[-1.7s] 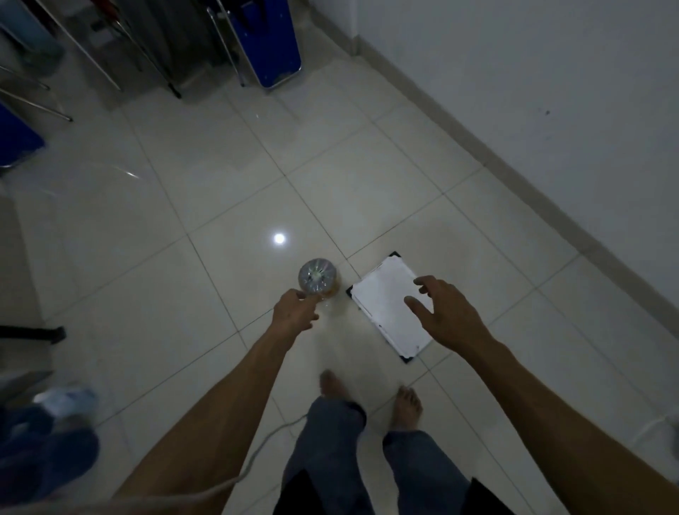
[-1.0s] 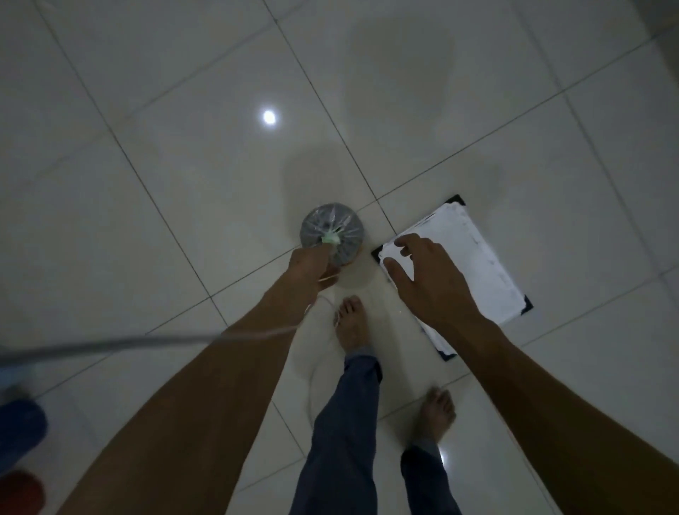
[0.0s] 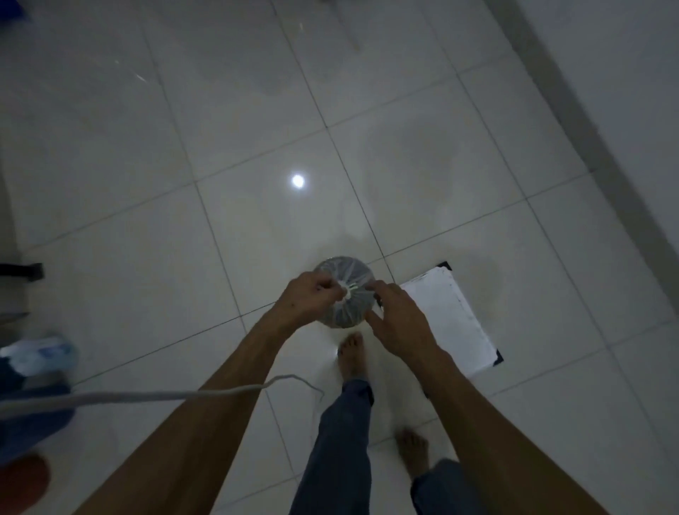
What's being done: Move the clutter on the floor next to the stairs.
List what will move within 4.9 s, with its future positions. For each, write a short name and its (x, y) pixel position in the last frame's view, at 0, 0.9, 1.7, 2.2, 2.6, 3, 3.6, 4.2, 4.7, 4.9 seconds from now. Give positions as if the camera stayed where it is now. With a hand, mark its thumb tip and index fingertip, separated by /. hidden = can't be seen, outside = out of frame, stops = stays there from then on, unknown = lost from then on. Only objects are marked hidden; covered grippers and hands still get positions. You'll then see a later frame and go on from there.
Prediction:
clear plastic bag with green tie: (346, 291) outside outside outside outside outside outside (63, 505) stops

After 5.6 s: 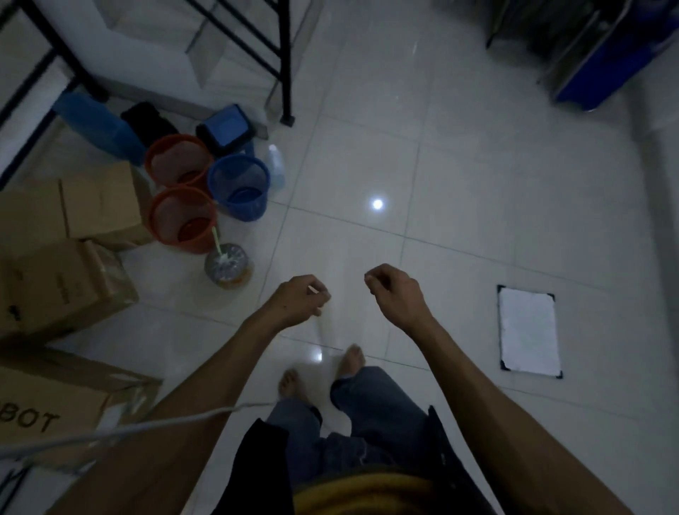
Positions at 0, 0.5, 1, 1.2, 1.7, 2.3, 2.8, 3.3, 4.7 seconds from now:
small whiteboard with black corners: (529, 331) (529, 331) (529, 331) (529, 331) (529, 331) (529, 331) (523, 325) (524, 327) (654, 287)
left hand: (328, 294)/(324, 297) (502, 291)/(494, 293) (630, 310)/(611, 314) (625, 309)/(602, 317) (570, 328)/(557, 337) (536, 322)/(506, 323) (536, 322)/(520, 329) (536, 318)/(515, 321) (664, 276)/(651, 262)
right hand: (370, 278)/(367, 280) (553, 304)/(546, 306) (656, 331)/(646, 336) (649, 330)/(640, 335) (583, 344)/(582, 349) (557, 340)/(568, 347) (556, 337)/(567, 346) (553, 338)/(562, 352) outside

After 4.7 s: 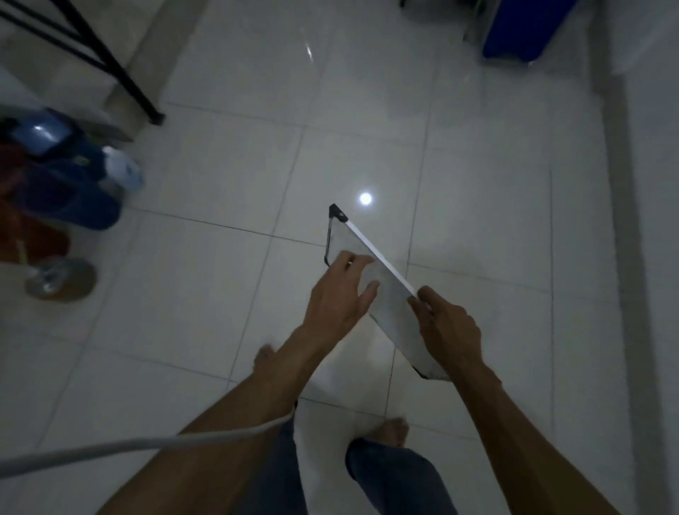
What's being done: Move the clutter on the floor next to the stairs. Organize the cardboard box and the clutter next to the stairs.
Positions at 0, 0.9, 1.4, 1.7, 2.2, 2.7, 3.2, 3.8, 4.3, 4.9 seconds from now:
small whiteboard with black corners: (387, 297) outside outside outside outside outside outside outside stops
left hand: (378, 281)/(372, 260) outside outside outside outside outside outside outside outside outside
right hand: (415, 297)/(426, 313) outside outside outside outside outside (4, 220)/(36, 221) outside outside outside

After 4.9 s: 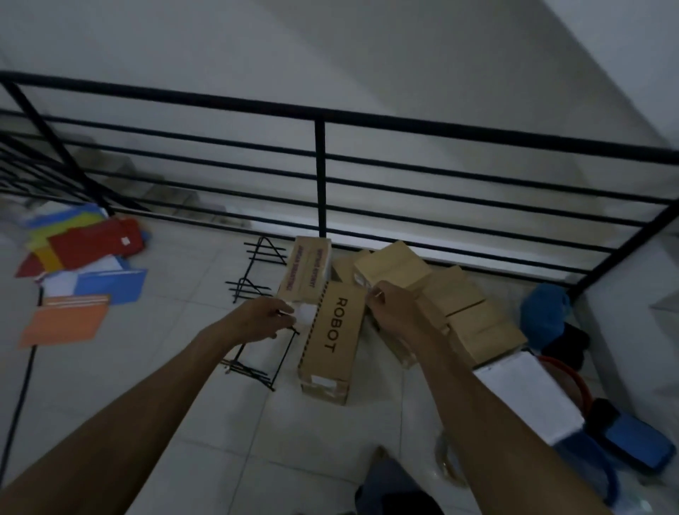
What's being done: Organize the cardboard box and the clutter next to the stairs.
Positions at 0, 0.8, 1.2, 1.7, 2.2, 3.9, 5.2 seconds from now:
long ROBOT cardboard box: (333, 338) (333, 338) (338, 332) (347, 331) (348, 339) (389, 338) (389, 338)
left hand: (293, 320)/(291, 314) (320, 274)/(316, 272) (326, 300)/(319, 298) (337, 302)/(326, 295) (340, 310)/(326, 297) (356, 343)/(365, 339) (306, 296)/(307, 284)
right hand: (367, 293)/(370, 302) (351, 265)/(354, 265) (350, 299)/(361, 291) (347, 302)/(362, 295) (347, 310)/(366, 294) (372, 306)/(384, 304) (348, 296)/(355, 284)

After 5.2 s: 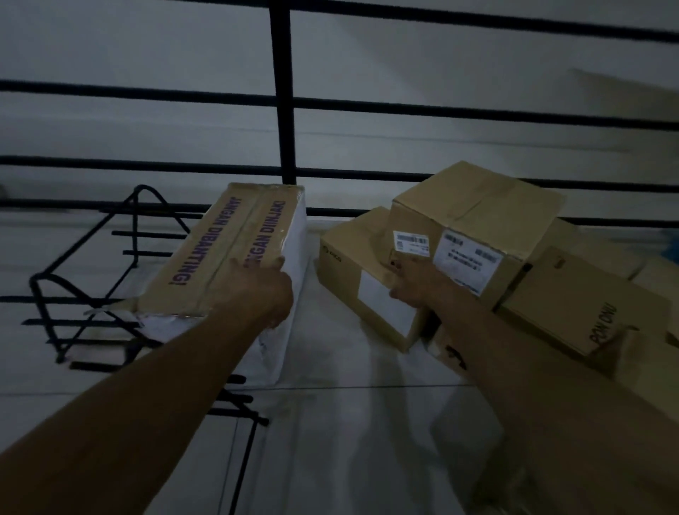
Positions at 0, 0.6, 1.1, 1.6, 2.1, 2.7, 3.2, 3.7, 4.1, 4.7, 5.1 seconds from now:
plain cardboard box with white label: (366, 274) (378, 273) (380, 278) (377, 281) (368, 267) (373, 263) (372, 263) (371, 268) (360, 272) (351, 254) (355, 296)
cardboard box with two barcode labels: (474, 228) (478, 221) (498, 222) (490, 225) (490, 225) (490, 225) (490, 225) (490, 225) (490, 225) (490, 225) (494, 218)
left hand: (274, 310)/(272, 280) (357, 232)/(323, 221) (355, 270)/(313, 256) (364, 301)/(357, 264) (377, 282)/(336, 274) (357, 251)/(327, 224) (362, 264)/(325, 241) (366, 273)/(324, 231) (362, 319)/(356, 265) (358, 287)/(357, 252) (413, 202)/(403, 208)
right hand: (386, 289)/(395, 261) (408, 224)/(430, 179) (481, 244)/(486, 214) (424, 261)/(437, 260) (390, 283)/(415, 280) (390, 268)/(434, 280) (362, 273)/(394, 286) (387, 290)/(398, 278) (400, 281)/(407, 267) (382, 268)/(392, 274) (449, 181)/(448, 192)

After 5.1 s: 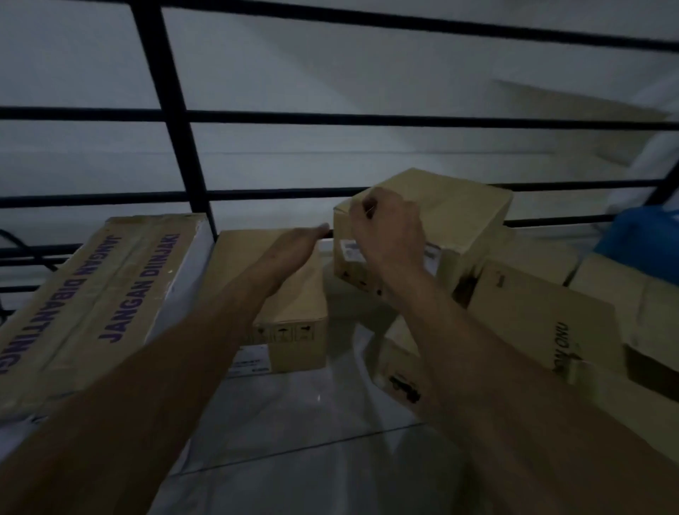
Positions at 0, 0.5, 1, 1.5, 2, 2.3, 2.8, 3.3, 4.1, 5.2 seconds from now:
cardboard box with two barcode labels: (424, 231) (431, 241) (310, 222) (245, 234) (244, 236) (263, 264) stops
flat PON ONU cardboard box: (546, 324) (546, 324) (546, 324) (546, 324) (546, 324) (546, 324) (527, 328) (520, 299) (310, 189) (248, 190)
left hand: (329, 222)/(323, 228) (389, 213)/(370, 226) (268, 208)/(236, 213) (288, 267)/(282, 212) (276, 268)/(278, 222) (363, 266)/(354, 250) (475, 325)/(447, 351) (481, 275)/(460, 280) (290, 177)/(278, 131) (457, 349)/(457, 325)
right hand: (360, 194)/(363, 207) (478, 234)/(495, 248) (384, 205)/(386, 211) (318, 218)/(315, 233) (340, 226)/(332, 258) (432, 254)/(448, 264) (587, 347)/(623, 335) (570, 297)/(597, 313) (351, 190)/(351, 208) (566, 321)/(585, 327)

